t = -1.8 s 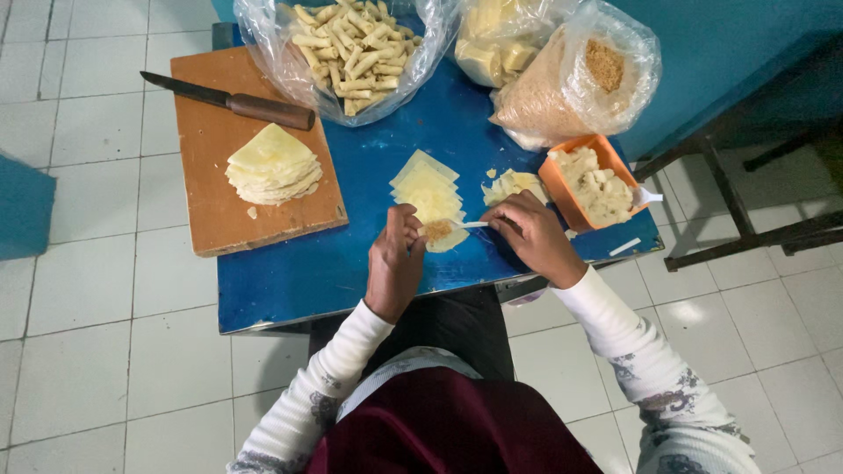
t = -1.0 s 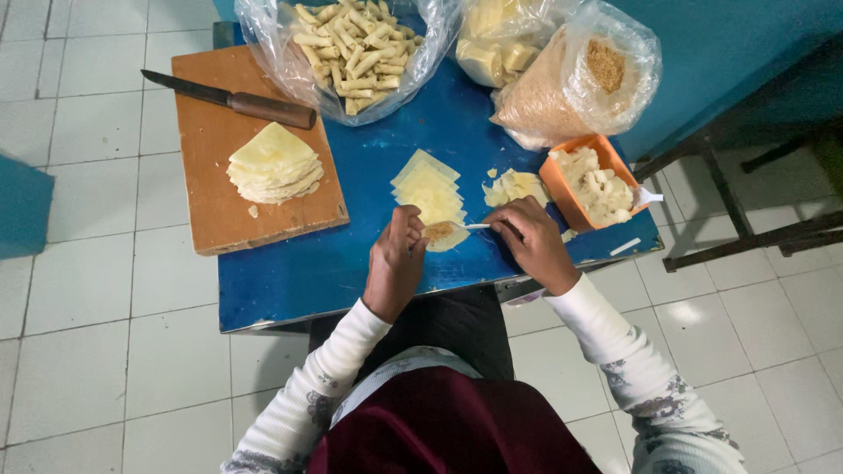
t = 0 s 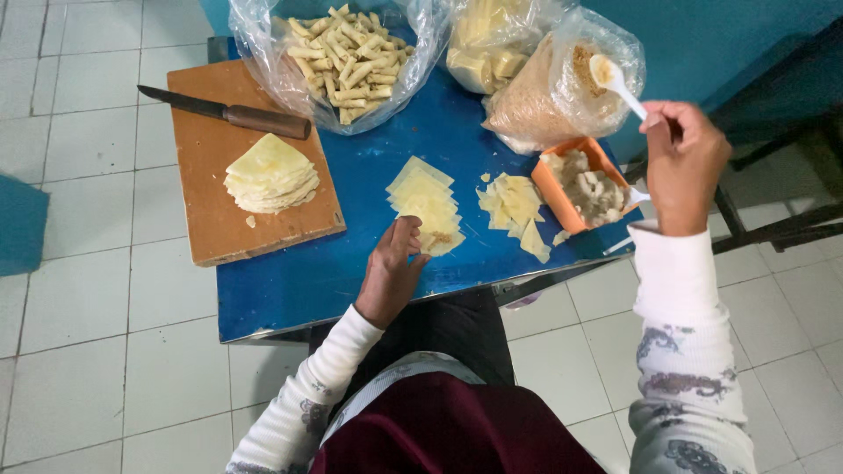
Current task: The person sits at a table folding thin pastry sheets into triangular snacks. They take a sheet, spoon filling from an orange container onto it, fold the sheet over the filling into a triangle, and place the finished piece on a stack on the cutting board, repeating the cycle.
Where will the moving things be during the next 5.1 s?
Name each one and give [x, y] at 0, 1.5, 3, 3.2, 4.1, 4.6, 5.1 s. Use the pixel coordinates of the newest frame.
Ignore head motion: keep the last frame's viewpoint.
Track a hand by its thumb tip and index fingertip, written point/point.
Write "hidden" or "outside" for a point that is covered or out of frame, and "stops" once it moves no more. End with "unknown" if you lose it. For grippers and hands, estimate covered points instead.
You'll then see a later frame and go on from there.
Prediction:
white plastic spoon: [620, 88] [593, 105] stops
thin yellow pastry sheet: [437, 237] [436, 236] [431, 236] [429, 236] [443, 169] hidden hidden
left hand: [425, 256]/[419, 225] [433, 249]/[429, 238] [424, 229]/[420, 227] [422, 250]/[422, 232] [428, 261]/[431, 239] [420, 253]/[410, 234] [411, 241]/[401, 234]
right hand: [655, 118]/[648, 111] [452, 231]/[452, 223] [445, 234]/[442, 221] [450, 241]/[438, 217] [440, 166]/[430, 139] [585, 58]/[577, 50] [601, 109]/[603, 101]

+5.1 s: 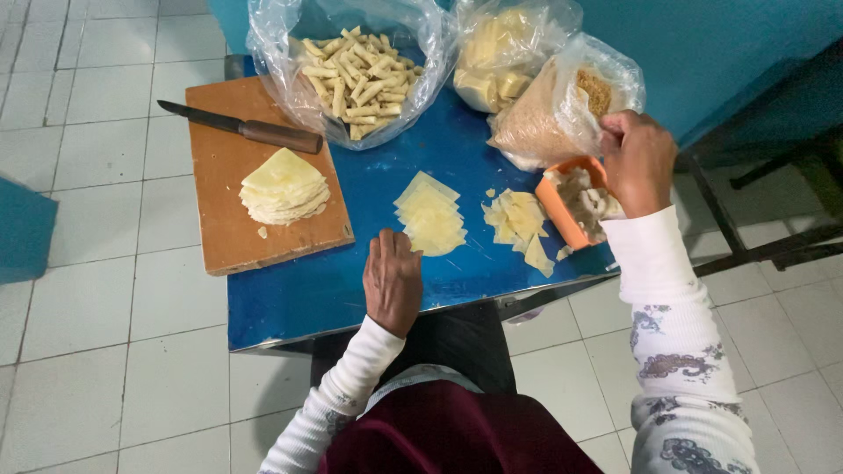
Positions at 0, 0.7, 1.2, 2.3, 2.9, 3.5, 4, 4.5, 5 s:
white plastic spoon: [597, 125] [627, 114] [566, 155] [456, 241] [606, 117] [598, 136] stops
left hand: [416, 254]/[407, 246] [418, 248]/[414, 249] [423, 250]/[410, 226] [413, 239]/[408, 219] [411, 238]/[410, 212] [414, 239]/[411, 209] [426, 238]/[420, 206] [437, 261]/[436, 239] [428, 235]/[429, 236]
right hand: [602, 129]/[604, 121] [645, 126]/[641, 117] [598, 179]/[588, 169] [497, 248]/[489, 238] [629, 118]/[624, 107] [464, 243]/[469, 235] [457, 248]/[454, 238] [453, 236]/[454, 230] [447, 238]/[442, 227]

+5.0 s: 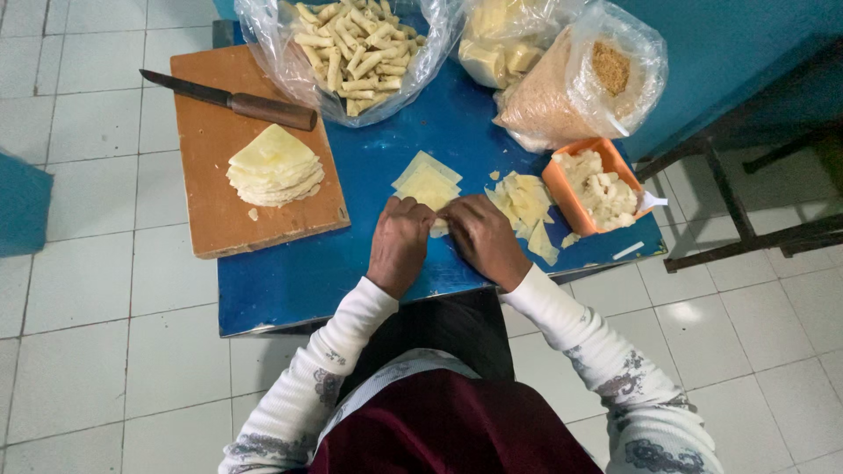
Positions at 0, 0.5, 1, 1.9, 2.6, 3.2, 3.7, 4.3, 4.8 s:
thin yellow pastry sheet: [439, 225] [434, 225] [437, 225] [438, 223] [435, 223] [432, 220] [432, 198] [437, 195] [437, 227]
left hand: [429, 218]/[430, 220] [421, 229]/[424, 210] [433, 231]/[432, 221] [429, 225]/[432, 218] [432, 207]/[427, 212] [419, 256]/[429, 228] [431, 256]/[434, 228] [425, 225]/[415, 191] [421, 228]/[420, 226]
right hand: [449, 222]/[444, 211] [444, 227]/[443, 217] [443, 222]/[442, 214] [445, 221]/[444, 211] [443, 222]/[443, 212] [449, 230]/[438, 202] [439, 200]/[420, 165] [449, 195]/[445, 181] [439, 241]/[435, 223]

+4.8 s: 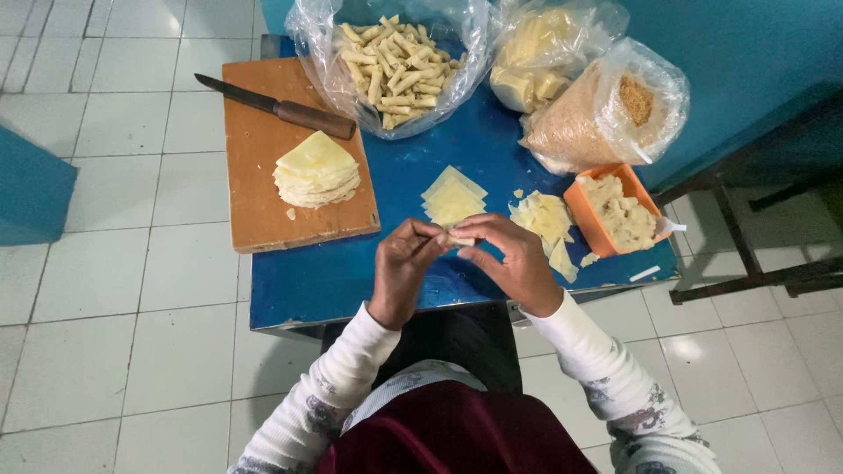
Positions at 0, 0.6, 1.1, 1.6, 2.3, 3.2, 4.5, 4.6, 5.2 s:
white plastic spoon: [636, 146] [636, 146] [636, 146] [636, 146] [636, 146] [634, 148] [617, 157] [549, 182] [477, 230]
thin yellow pastry sheet: [460, 238] outside hidden hidden hidden hidden hidden hidden hidden
left hand: [443, 238]/[442, 237] [430, 237]/[415, 222] [432, 232]/[420, 210] [438, 237]/[427, 217] [440, 241]/[430, 223] [435, 243]/[424, 234] [432, 232]/[429, 227] [434, 233]/[427, 224] [445, 231]/[432, 205]
right hand: [462, 251]/[459, 234] [455, 28]/outside [571, 118]/[560, 112] [397, 56]/[393, 43] [379, 21]/outside [645, 137]/[650, 135] [643, 176]/[636, 166] [584, 204]/[576, 198] [518, 237]/[510, 228]

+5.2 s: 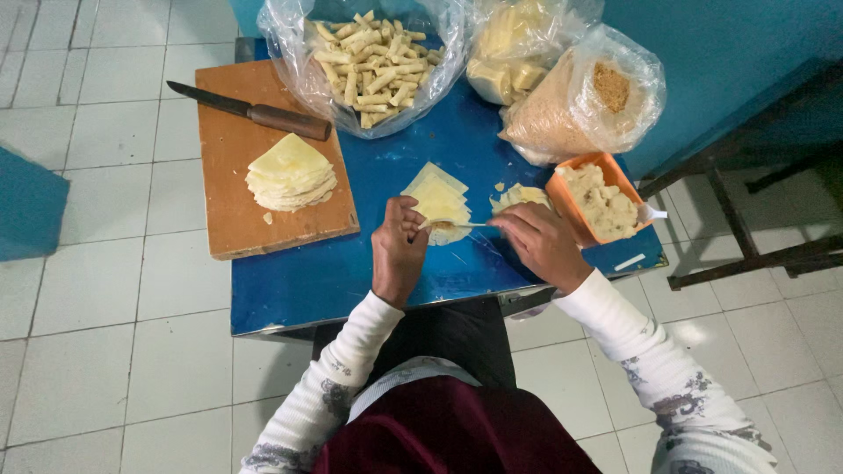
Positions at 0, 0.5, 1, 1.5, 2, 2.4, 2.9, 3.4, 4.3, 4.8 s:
white plastic spoon: [461, 225] [549, 167] [611, 124] stops
left hand: [430, 228]/[416, 203] [433, 225]/[421, 205] [426, 224]/[422, 212] [430, 225]/[432, 211] [438, 239]/[443, 218] [446, 251]/[448, 222] [439, 228]/[447, 218] [441, 222]/[439, 219] [440, 211]/[436, 212] [434, 218]/[434, 215]
right hand: [503, 231]/[495, 222] [586, 193]/[586, 184] [510, 202]/[505, 192] [471, 224]/[477, 219] [471, 224]/[478, 219] [465, 233]/[454, 223] [455, 215]/[458, 211] [452, 231]/[449, 219] [443, 221]/[442, 209] [446, 223]/[445, 211]

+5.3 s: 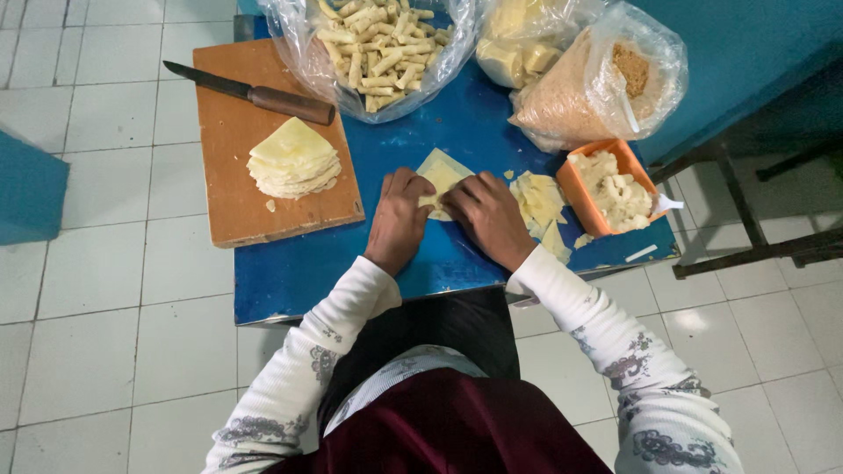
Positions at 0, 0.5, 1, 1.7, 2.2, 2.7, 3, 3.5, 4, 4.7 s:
white plastic spoon: [627, 109] [627, 109] [627, 109] [627, 109] [627, 112] [620, 110] [629, 108] [627, 117] [666, 87] [467, 198]
thin yellow pastry sheet: [436, 203] [439, 205] [439, 185] hidden hidden hidden hidden hidden hidden hidden
left hand: [431, 209]/[436, 193] [434, 203]/[437, 189] [420, 233]/[431, 210] [428, 231]/[426, 216] [426, 219]/[414, 207] [426, 210]/[422, 209] [433, 214]/[424, 204] [424, 205]/[427, 193] [429, 210]/[422, 184] [427, 201]/[417, 177]
right hand: [449, 208]/[448, 198] [457, 209]/[451, 196] [460, 192]/[438, 164] outside [641, 98]/[655, 97] [626, 119]/[632, 109] [646, 113]/[647, 108] [645, 119]/[642, 111] [689, 104]/[686, 96] [499, 201]/[497, 197]

